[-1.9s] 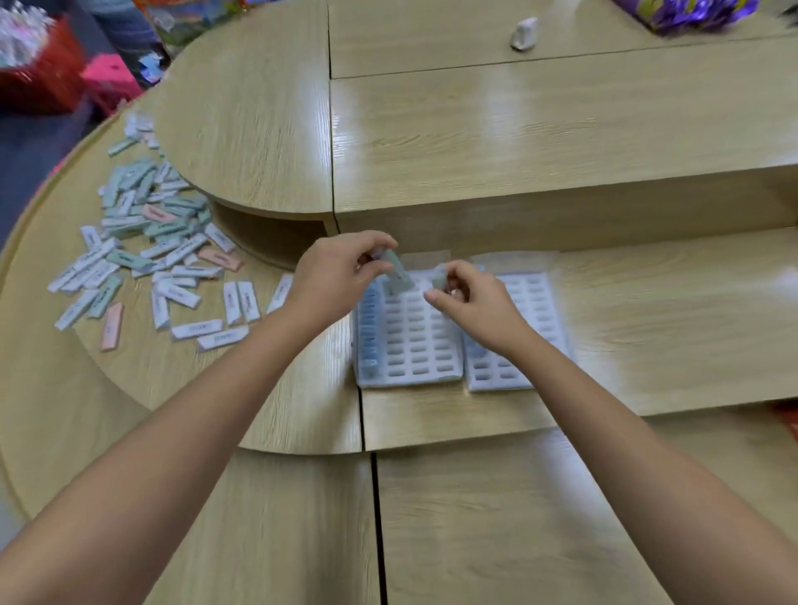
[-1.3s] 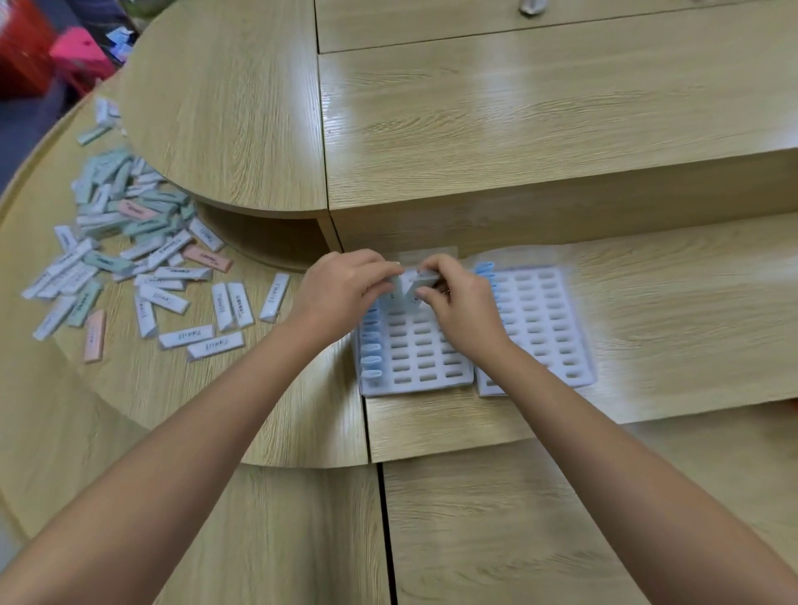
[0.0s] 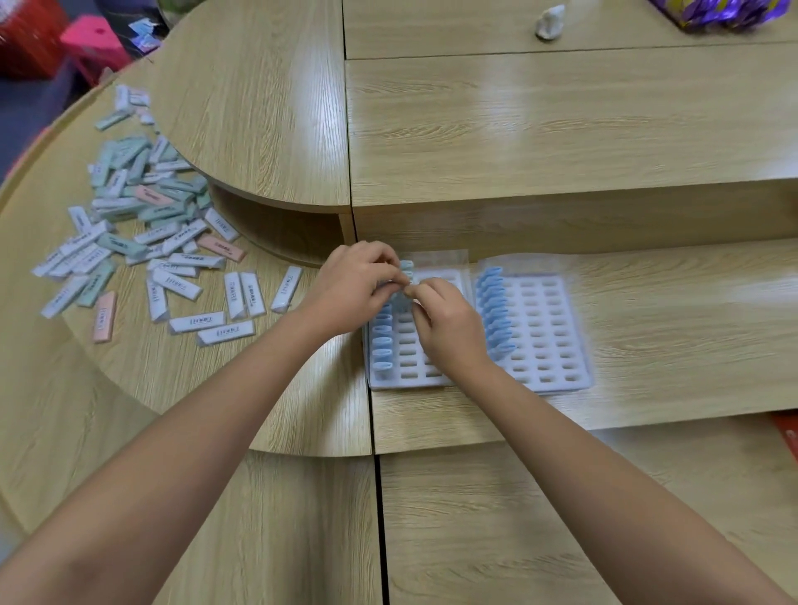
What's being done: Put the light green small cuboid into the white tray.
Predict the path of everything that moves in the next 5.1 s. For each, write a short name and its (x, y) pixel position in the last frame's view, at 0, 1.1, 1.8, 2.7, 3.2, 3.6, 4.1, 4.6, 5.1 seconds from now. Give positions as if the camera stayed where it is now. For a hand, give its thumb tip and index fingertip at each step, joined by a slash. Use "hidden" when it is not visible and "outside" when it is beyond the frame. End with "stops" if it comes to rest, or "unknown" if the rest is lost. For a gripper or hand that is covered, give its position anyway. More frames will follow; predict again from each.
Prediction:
light green cuboid eraser: (122, 246) (128, 247) (99, 217) (399, 291) (414, 291) (406, 301) (403, 299) (405, 296) hidden
light green cuboid eraser: (157, 233) (158, 212) hidden (480, 307) (453, 292) (425, 302) (407, 318) (406, 319) hidden
left hand: (394, 281)/(404, 277) (100, 244)/(111, 226) (84, 230)/(93, 221) (400, 296)/(399, 282) (416, 293)/(423, 273) (416, 295)/(413, 287) (410, 295)/(407, 287) (394, 307)/(407, 295) (338, 295)/(357, 267)
right hand: (418, 300)/(411, 292) (166, 214)/(166, 202) (150, 201)/(148, 200) (463, 310)/(475, 319) (445, 300)/(435, 282) (429, 312)/(426, 301) (418, 315)/(412, 315) (426, 323)/(412, 312) (407, 312)/(393, 296)

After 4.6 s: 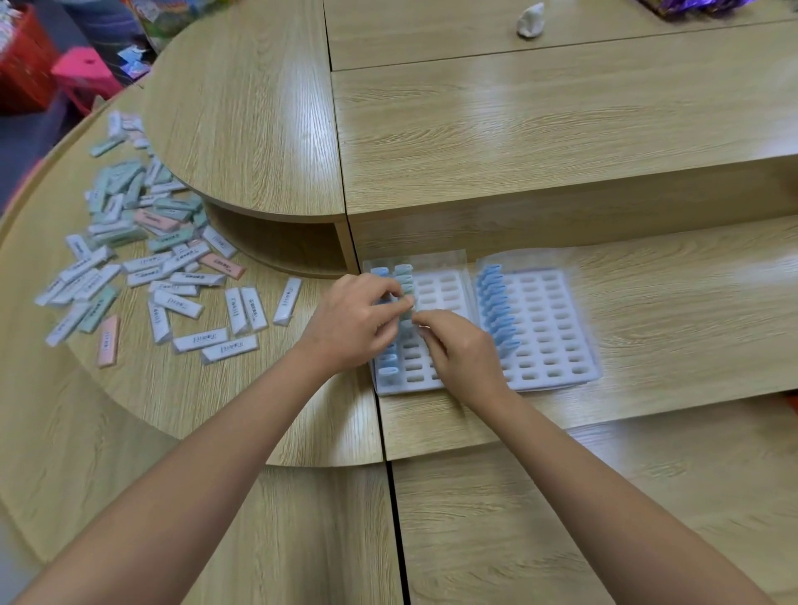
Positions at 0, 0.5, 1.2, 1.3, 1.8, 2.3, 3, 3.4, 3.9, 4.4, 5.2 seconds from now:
light green cuboid eraser: (408, 324) hidden hidden hidden hidden hidden hidden (406, 301) stops
light green cuboid eraser: (98, 308) (98, 308) (102, 296) (103, 293) (95, 288) (82, 280) (401, 344) (409, 337) (408, 336) (406, 337) (408, 316)
light green cuboid eraser: hidden (178, 238) (178, 238) (175, 241) (180, 240) (154, 257) (447, 353) (433, 344) (423, 341) (418, 346) (410, 325)
left hand: (395, 313)/(408, 300) (339, 305)/(356, 276) (101, 294)/(94, 292) (109, 292)/(96, 290) (105, 329)/(98, 321) (80, 288)/(84, 273) (402, 338)/(398, 323) (408, 339)/(409, 327) (410, 336)/(404, 327) (409, 338)/(406, 332) (350, 354)/(361, 349)
right hand: (428, 326)/(414, 317) (409, 317)/(393, 302) (165, 248)/(165, 242) (166, 240)/(163, 230) (186, 239)/(183, 225) (133, 256)/(142, 246) (460, 351)/(459, 340) (446, 344)/(443, 335) (432, 342)/(430, 332) (431, 344)/(426, 335) (411, 362)/(402, 350)

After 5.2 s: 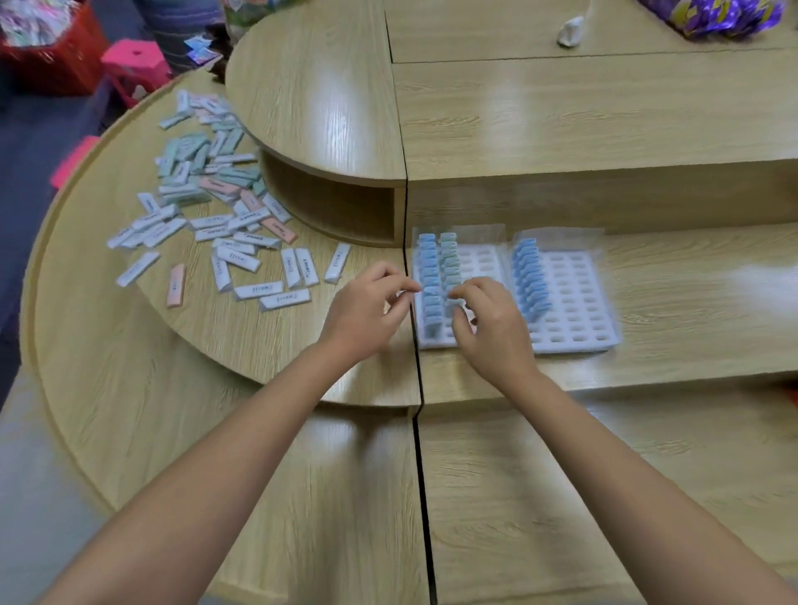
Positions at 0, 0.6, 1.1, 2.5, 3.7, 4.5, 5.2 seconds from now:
stack of light green erasers: hidden hidden hidden hidden (174, 181) (110, 139) (115, 146)
light green cuboid eraser: hidden hidden hidden (150, 189) (162, 186) (105, 131) hidden
left hand: (401, 301)/(410, 298) outside outside (127, 165)/(146, 171) (170, 178)/(178, 174) (120, 125)/(134, 136) (120, 146)/(140, 145)
right hand: (453, 313)/(445, 302) (221, 503)/(219, 500) (106, 498)/(107, 496) (145, 202)/(154, 198) (180, 203)/(178, 197) (112, 142)/(124, 141) (161, 161)/(174, 167)

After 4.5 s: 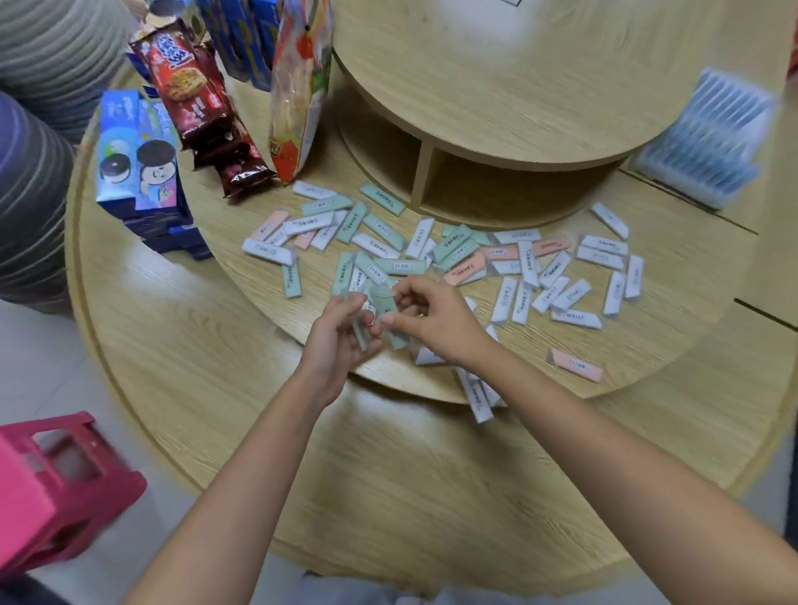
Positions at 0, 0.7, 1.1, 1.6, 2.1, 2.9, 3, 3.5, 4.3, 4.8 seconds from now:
stack of light green erasers: (360, 327) (332, 339) (331, 332) (328, 333) (320, 339) (303, 330) (303, 329) (316, 325) (273, 350) (269, 344)
light green cuboid eraser: hidden (381, 305) (372, 300) (337, 343) hidden hidden hidden hidden hidden hidden
light green cuboid eraser: (372, 268) (372, 268) (372, 268) (372, 268) (367, 264) (317, 320) hidden hidden hidden hidden
light green cuboid eraser: (401, 266) (401, 266) (401, 266) (401, 266) (401, 266) (401, 266) (382, 267) (373, 256) hidden hidden
light green cuboid eraser: (343, 273) (343, 273) (343, 273) (343, 273) (343, 273) (343, 273) (343, 273) (343, 273) (342, 287) (335, 288)
left hand: (365, 299)/(375, 297) (352, 328)/(352, 310) (342, 321)/(345, 305) (346, 316)/(352, 302) (333, 322)/(334, 307) (315, 306)/(316, 293) (316, 309)/(317, 294) (329, 304)/(334, 292) (281, 328)/(293, 314) (278, 321)/(288, 310)
right hand: (382, 321)/(390, 308) (396, 297)/(404, 290) (378, 305)/(393, 311) (340, 343)/(346, 343) (370, 271)/(386, 266) (337, 293)/(341, 289) (378, 259)/(378, 253) (371, 270)/(377, 269) (336, 273)/(336, 264) (327, 288)/(339, 280)

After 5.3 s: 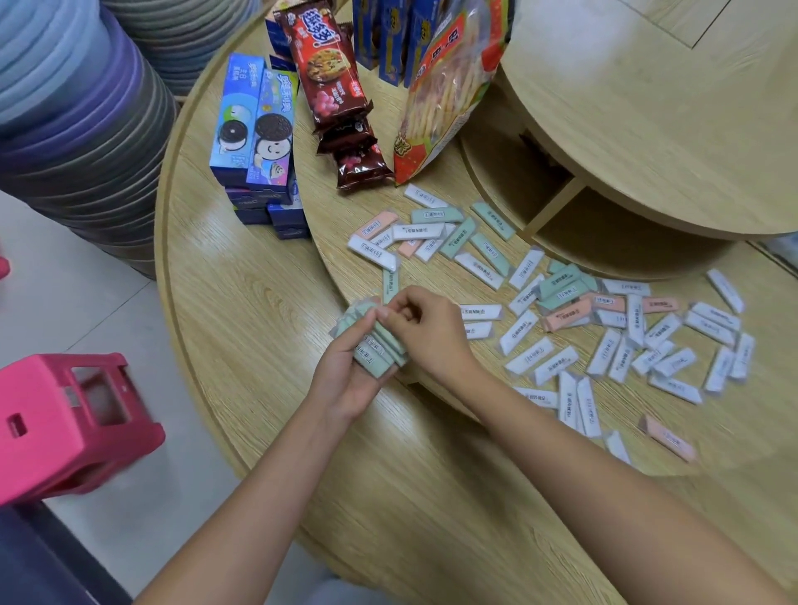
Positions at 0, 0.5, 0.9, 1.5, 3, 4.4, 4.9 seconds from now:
stack of light green erasers: (370, 339) (355, 341) (376, 334) (408, 331) (417, 328) (505, 390) (494, 394)
light green cuboid eraser: (390, 281) (395, 272) (421, 287) hidden hidden hidden hidden
small bunch of light green erasers: (564, 287) (564, 287) (564, 287) (564, 287) (564, 287) (545, 290) (548, 295)
left hand: (380, 313)/(390, 300) (362, 316)/(366, 307) (381, 306)/(387, 297) (424, 302)/(424, 294) (444, 309)/(441, 294) (535, 366)/(528, 355) (524, 370)/(516, 359)
right hand: (378, 310)/(386, 319) (392, 284)/(408, 280) (416, 305)/(436, 307) (460, 267)/(455, 266) (478, 311)/(472, 307) (565, 290)/(551, 278) (562, 306)/(561, 304)

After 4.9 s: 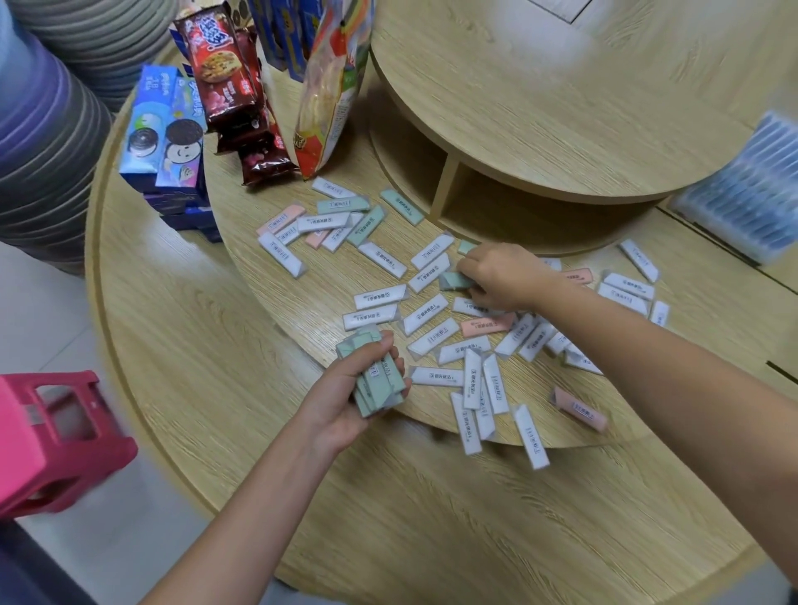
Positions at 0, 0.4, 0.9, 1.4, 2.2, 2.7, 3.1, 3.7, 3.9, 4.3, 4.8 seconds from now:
stack of light green erasers: (373, 371) (371, 363) (370, 366) (360, 369) (375, 372) (519, 526) outside outside outside outside outside
small bunch of light green erasers: (459, 276) (474, 247) (467, 252) (461, 263) (472, 298) (602, 580) outside outside outside outside outside
left hand: (398, 344)/(399, 335) (397, 336)/(397, 330) (394, 341)/(397, 330) (384, 341)/(387, 333) (405, 343)/(401, 340) (575, 533)/(571, 515) outside outside outside outside outside
right hand: (469, 285)/(469, 283) (488, 253)/(488, 246) (480, 266)/(485, 261) (461, 273)/(475, 261) (466, 301)/(463, 308) (561, 551)/(561, 542) outside outside outside outside outside

